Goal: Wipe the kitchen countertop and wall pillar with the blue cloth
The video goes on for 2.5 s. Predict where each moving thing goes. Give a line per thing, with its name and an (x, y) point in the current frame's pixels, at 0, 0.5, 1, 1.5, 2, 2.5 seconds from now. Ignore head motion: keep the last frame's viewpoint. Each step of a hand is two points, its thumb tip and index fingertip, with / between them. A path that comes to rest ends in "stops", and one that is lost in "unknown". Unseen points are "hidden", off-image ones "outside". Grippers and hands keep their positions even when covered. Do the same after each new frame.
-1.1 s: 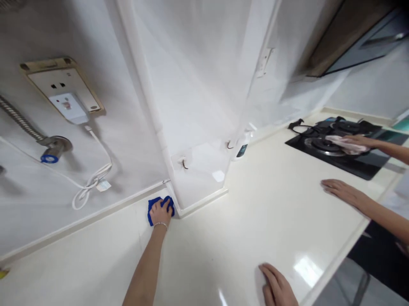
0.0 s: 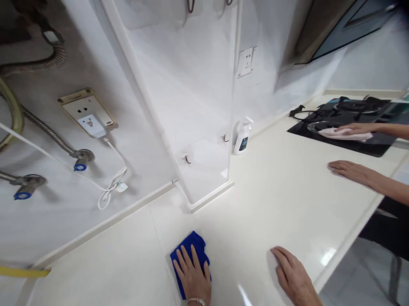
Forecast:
blue cloth: (190, 262) (171, 208) (170, 206) (224, 249) (247, 260) outside
left hand: (197, 262)/(189, 245) (178, 207)/(174, 199) (177, 204)/(174, 196) (238, 258)/(232, 238) (259, 272)/(257, 251) (131, 305)/(122, 292)

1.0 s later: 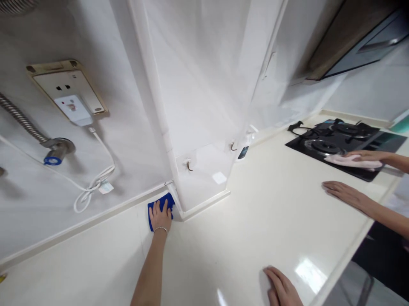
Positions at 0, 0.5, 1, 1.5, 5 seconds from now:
blue cloth: (160, 211) (216, 265) (241, 282) outside (162, 218)
left hand: (168, 209)/(166, 200) (230, 277)/(226, 254) (252, 297)/(253, 272) outside (171, 218)/(173, 208)
right hand: (271, 288)/(266, 271) (274, 287)/(266, 269) (284, 288)/(277, 271) (276, 288)/(269, 272) unknown

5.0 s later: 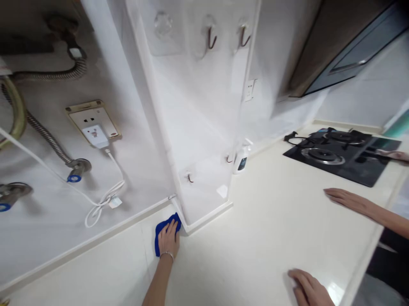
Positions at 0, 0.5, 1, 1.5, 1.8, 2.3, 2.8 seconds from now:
blue cloth: (167, 233) (222, 297) outside (194, 287) (242, 266) (238, 269) (325, 280)
left hand: (176, 233)/(177, 222) outside/(240, 289) outside (210, 278)/(201, 260) (242, 272)/(233, 251) (184, 282)/(168, 272) (186, 279)/(169, 270)

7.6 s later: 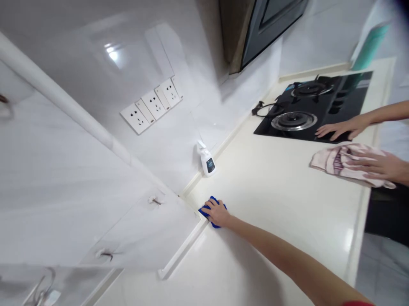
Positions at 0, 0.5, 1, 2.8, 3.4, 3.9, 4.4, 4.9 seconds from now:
blue cloth: (213, 212) (230, 263) (240, 241) (287, 297) (223, 220) (202, 200) (202, 192) (231, 253)
right hand: (208, 216)/(201, 210) (232, 282)/(216, 265) (231, 242)/(228, 228) (278, 299)/(269, 274) (218, 223)/(214, 212) (198, 204)/(194, 199) (199, 196)/(196, 191) (225, 263)/(217, 245)

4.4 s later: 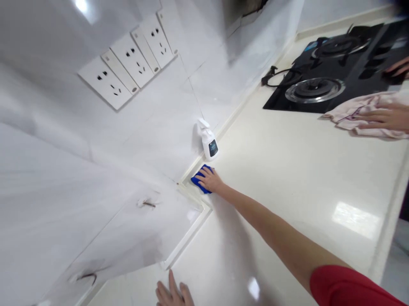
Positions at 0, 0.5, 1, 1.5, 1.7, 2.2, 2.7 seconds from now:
blue cloth: (203, 178) (238, 244) (324, 295) outside outside outside outside
left hand: (182, 285)/(168, 272) (179, 284)/(168, 273) (181, 282)/(169, 270) outside outside outside outside
right hand: (200, 182)/(196, 178) (231, 254)/(222, 235) outside/(299, 275) outside/(284, 279) outside/(230, 301) outside/(268, 279) (305, 266)/(295, 245)

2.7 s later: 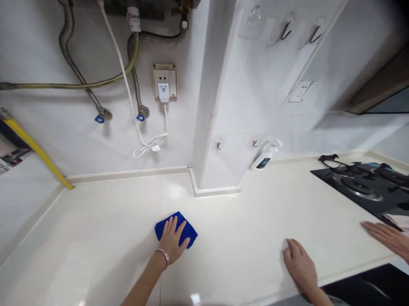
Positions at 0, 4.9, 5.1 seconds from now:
blue cloth: (176, 231) hidden (180, 208)

